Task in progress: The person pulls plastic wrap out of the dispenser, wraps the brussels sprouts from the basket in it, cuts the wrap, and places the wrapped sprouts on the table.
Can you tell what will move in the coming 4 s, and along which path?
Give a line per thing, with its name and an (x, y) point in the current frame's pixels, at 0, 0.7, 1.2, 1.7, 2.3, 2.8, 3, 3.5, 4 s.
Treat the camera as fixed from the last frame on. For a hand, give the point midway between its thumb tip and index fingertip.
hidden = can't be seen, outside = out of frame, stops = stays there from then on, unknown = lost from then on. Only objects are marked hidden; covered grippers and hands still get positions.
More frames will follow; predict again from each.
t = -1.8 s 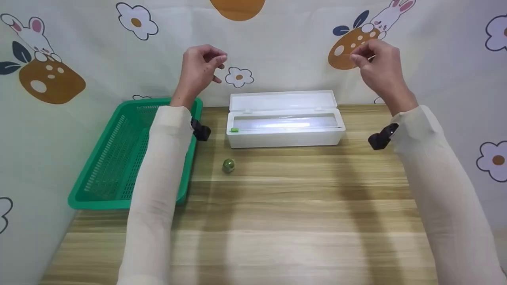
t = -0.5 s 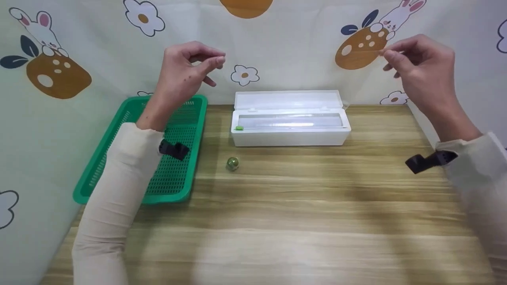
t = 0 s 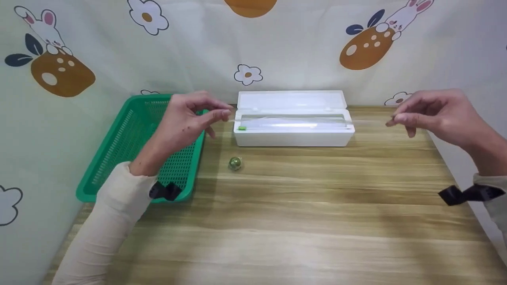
clear plastic wrap sheet: (305, 121) (312, 151) (306, 170) (295, 172) stops
left hand: (227, 115) (269, 176) (255, 204) (243, 217) (241, 223) (236, 193) (219, 163) (175, 118) (156, 108)
right hand: (393, 121) (383, 174) (373, 197) (352, 215) (345, 213) (347, 209) (346, 211) stops

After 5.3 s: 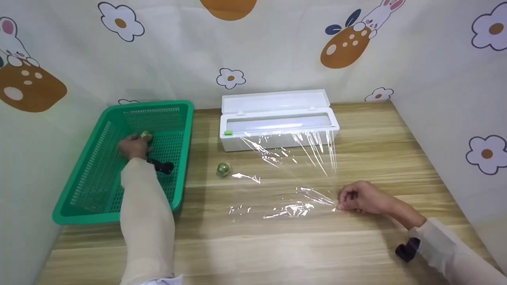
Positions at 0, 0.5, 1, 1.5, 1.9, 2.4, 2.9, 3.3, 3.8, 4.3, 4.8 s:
light green brussels sprout: (146, 136) (153, 124) (162, 110) (188, 109) (235, 136) (272, 169) (287, 184) (289, 190) (289, 190) stops
left hand: (140, 136) (148, 126) (157, 111) (182, 111) (231, 137) (268, 169) (284, 187) (286, 193) (286, 193) (261, 191) (240, 199)
right hand: (337, 210) (336, 210) (337, 210) (337, 210) (337, 210) (337, 210) (337, 210) (338, 210) (338, 210) (343, 205) (344, 201)

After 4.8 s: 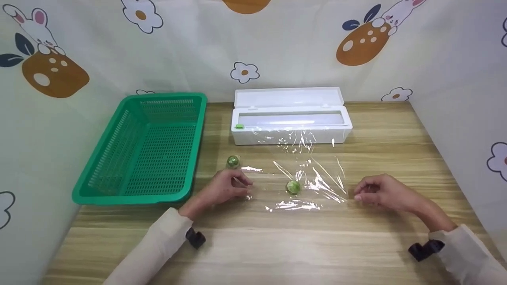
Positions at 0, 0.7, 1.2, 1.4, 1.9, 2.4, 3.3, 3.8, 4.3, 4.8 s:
clear plastic wrap sheet: (295, 170) (295, 170) (295, 170) (294, 168) (293, 163) (292, 162) (294, 165) (294, 164) (293, 160) (292, 158)
light green brussels sprout: (293, 187) (293, 187) (293, 187) (293, 187) (293, 187) (293, 187) (293, 188) (293, 186) (292, 180) (291, 174)
left hand: (248, 192) (248, 211) (244, 206) (244, 202) (242, 183) (243, 180) (285, 198) (285, 191) (285, 186) (282, 177)
right hand: (352, 200) (341, 212) (341, 210) (341, 207) (341, 192) (341, 189) (307, 203) (297, 195) (293, 185) (291, 178)

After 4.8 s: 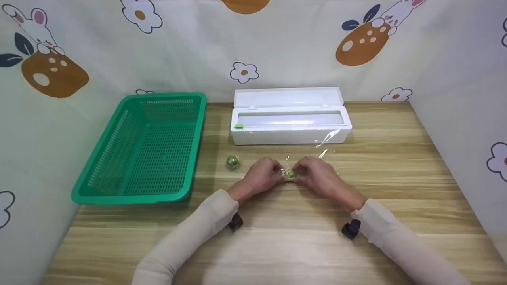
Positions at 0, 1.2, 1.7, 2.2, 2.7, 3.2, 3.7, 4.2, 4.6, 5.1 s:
clear plastic wrap sheet: (291, 158) (288, 152) (288, 147) (284, 146) (285, 158) stops
light green brussels sprout: (290, 174) (287, 158) (286, 151) stops
green slide cutter of the dispenser: (238, 126) (238, 126) (238, 126) (238, 126) (238, 126) (238, 126) (238, 126) (240, 126) (259, 126) (349, 125)
left hand: (282, 178) (282, 159) (279, 153) (274, 152) (244, 133) (239, 127) stops
right hand: (291, 178) (289, 161) (288, 155) (285, 151) (274, 137) (249, 127) (236, 128) (238, 128) (260, 129) (346, 127)

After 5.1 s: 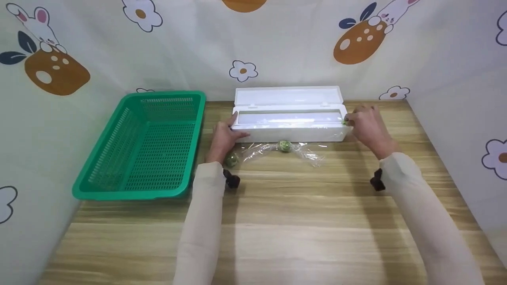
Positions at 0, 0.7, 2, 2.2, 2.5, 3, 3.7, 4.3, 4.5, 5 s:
left hand: (239, 124) (247, 128) (244, 159) (248, 157) (255, 152) (275, 143) (273, 150) (290, 167) (288, 159) (287, 157)
right hand: (344, 124) (331, 128) (331, 160) (328, 162) (324, 146) (298, 143) (283, 152) (288, 153) (288, 155) (296, 162)

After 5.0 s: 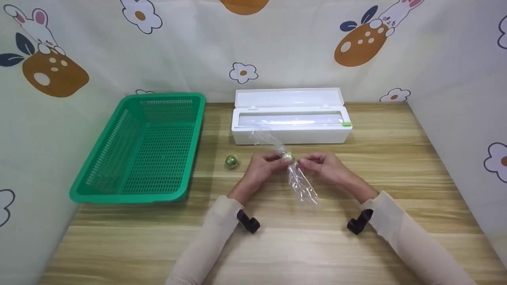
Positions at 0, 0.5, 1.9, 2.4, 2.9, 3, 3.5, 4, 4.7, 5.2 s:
light green brussels sprout: (288, 158) (293, 161) (289, 166) (291, 168) (289, 169) (289, 168) (288, 166) (287, 165) stops
left hand: (287, 160) (291, 163) (291, 167) (286, 173) (284, 168) (285, 171) (284, 167) (281, 165) (279, 161) (281, 159)
right hand: (296, 165) (293, 176) (289, 166) (291, 165) (288, 165) (288, 164) (285, 160) (285, 163) (291, 165) (291, 164)

